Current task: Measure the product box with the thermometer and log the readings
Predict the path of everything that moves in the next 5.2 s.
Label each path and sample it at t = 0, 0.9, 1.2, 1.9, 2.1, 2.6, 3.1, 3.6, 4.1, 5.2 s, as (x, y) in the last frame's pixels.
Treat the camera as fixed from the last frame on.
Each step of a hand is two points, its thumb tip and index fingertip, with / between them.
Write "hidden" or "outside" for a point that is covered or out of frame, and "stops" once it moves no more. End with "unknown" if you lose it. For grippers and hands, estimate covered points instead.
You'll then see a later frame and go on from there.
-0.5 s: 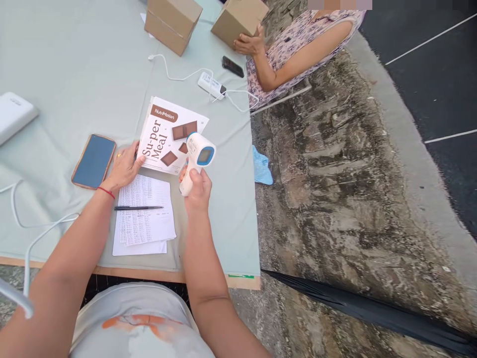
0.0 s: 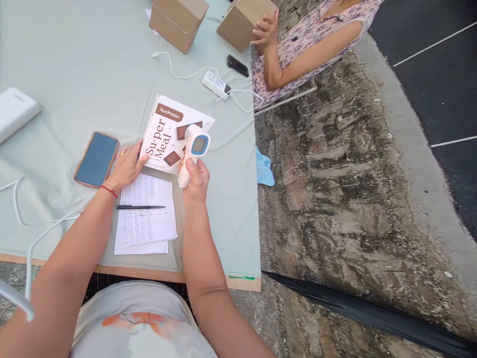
white and blue infrared thermometer: (192, 152) (183, 196) (183, 193) (194, 194) stops
black pen: (141, 207) (141, 207) (141, 207) (151, 196) (149, 199) (200, 205) (184, 203) stops
right hand: (188, 156)/(183, 161) (178, 206)/(184, 194) (173, 204)/(174, 196) (166, 202)/(163, 203) (166, 205)/(163, 206) (172, 198)/(175, 199) (161, 195)/(161, 197) stops

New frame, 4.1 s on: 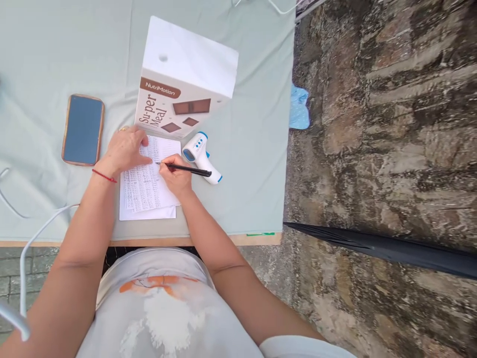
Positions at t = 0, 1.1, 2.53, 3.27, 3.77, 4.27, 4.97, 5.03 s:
white Super Meal product box: (186, 80) (186, 80) (186, 80) (176, 78) (161, 76) (160, 78) stops
white and blue infrared thermometer: (200, 156) (200, 156) (200, 156) (200, 156) (194, 152) (192, 124) (185, 99) (185, 99)
black pen: (185, 168) (186, 169) (163, 193) stops
left hand: (147, 160)/(144, 149) (148, 160)/(143, 150) (137, 148)/(140, 144) (143, 122)/(136, 93) (138, 118)/(128, 82) (137, 118)/(123, 87) stops
right hand: (161, 164)/(162, 167) (162, 164)/(164, 167) (177, 179)/(167, 173) (197, 104)/(187, 111) (185, 164)/(198, 146) (181, 141)/(178, 148) (176, 112)/(172, 123) (175, 112)/(172, 123)

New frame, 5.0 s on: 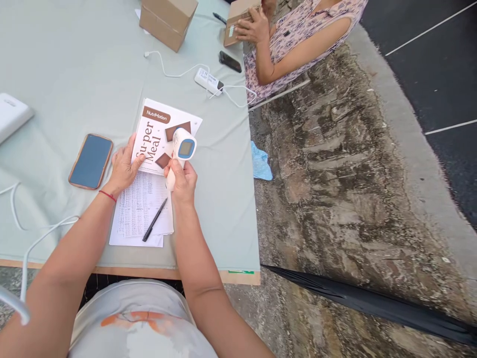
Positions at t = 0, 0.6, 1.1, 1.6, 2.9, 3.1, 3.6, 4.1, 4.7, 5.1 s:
white Super Meal product box: (164, 136) (164, 136) (163, 135) (164, 135) (175, 139) stops
white and blue infrared thermometer: (181, 151) (181, 152) (184, 182) (184, 191) (191, 195) stops
black pen: (155, 220) (155, 220) (155, 220) (155, 220) (178, 202) stops
left hand: (144, 156)/(136, 134) (145, 157)/(135, 135) (141, 158)/(129, 132) (141, 157)/(129, 134) (142, 195)/(138, 173) stops
right hand: (173, 157)/(169, 163) (172, 157)/(168, 163) (173, 192)/(174, 193) (178, 202)/(184, 191) (158, 196)/(159, 197) (158, 197)/(159, 200) stops

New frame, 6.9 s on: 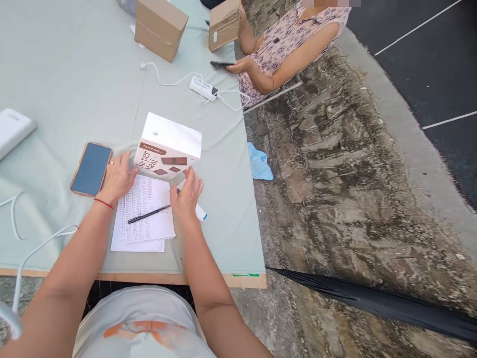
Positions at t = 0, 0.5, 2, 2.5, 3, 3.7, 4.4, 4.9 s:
white and blue infrared thermometer: (200, 212) (200, 212) (165, 186) (163, 187) (176, 189) (188, 194) stops
black pen: (150, 214) (150, 214) (150, 214) (150, 214) (150, 214) (150, 214) (196, 203) (177, 211)
right hand: (175, 188)/(183, 167) (180, 176)/(195, 164) (160, 191)/(158, 195) (156, 191)/(157, 196) (165, 198)/(165, 192) (183, 203)/(188, 193) (171, 201)/(174, 204) (157, 204)/(158, 206)

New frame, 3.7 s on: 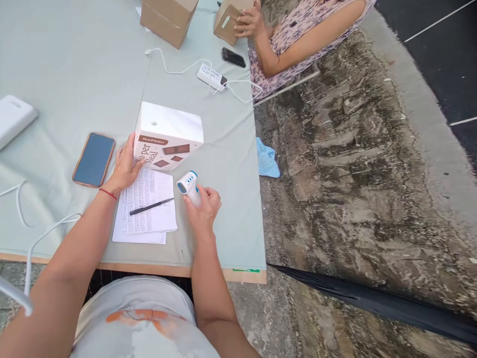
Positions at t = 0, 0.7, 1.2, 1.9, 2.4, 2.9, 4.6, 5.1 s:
black pen: (152, 206) (198, 195) (178, 204) (176, 204) (177, 204) (178, 204) (147, 214) (148, 207)
left hand: (148, 161)/(138, 133) (148, 186)/(131, 141) (149, 194)/(134, 142) stops
right hand: (185, 196)/(191, 187) (173, 194)/(176, 197) (158, 196)/(159, 199) (158, 197)/(158, 200) (158, 197)/(159, 200) (159, 196)/(160, 199) (167, 210)/(158, 204) (190, 195)/(196, 187)

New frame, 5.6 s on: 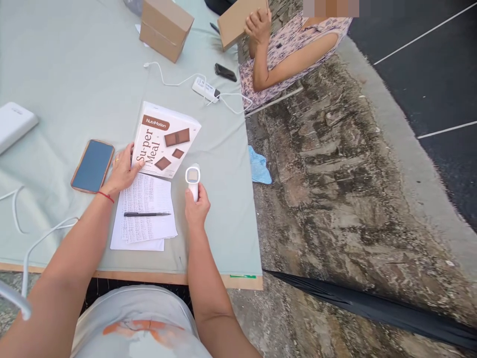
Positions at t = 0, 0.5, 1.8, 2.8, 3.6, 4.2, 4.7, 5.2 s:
white Super Meal product box: (165, 143) (162, 141) (165, 141) (173, 145) stops
white and blue infrared thermometer: (193, 182) (183, 160) (181, 181) (184, 198) stops
black pen: (147, 214) (147, 214) (147, 214) (147, 214) (181, 212) stops
right hand: (188, 190)/(191, 184) (178, 167)/(171, 173) (171, 189)/(174, 190) (163, 213)/(161, 209) (158, 202)/(160, 205) stops

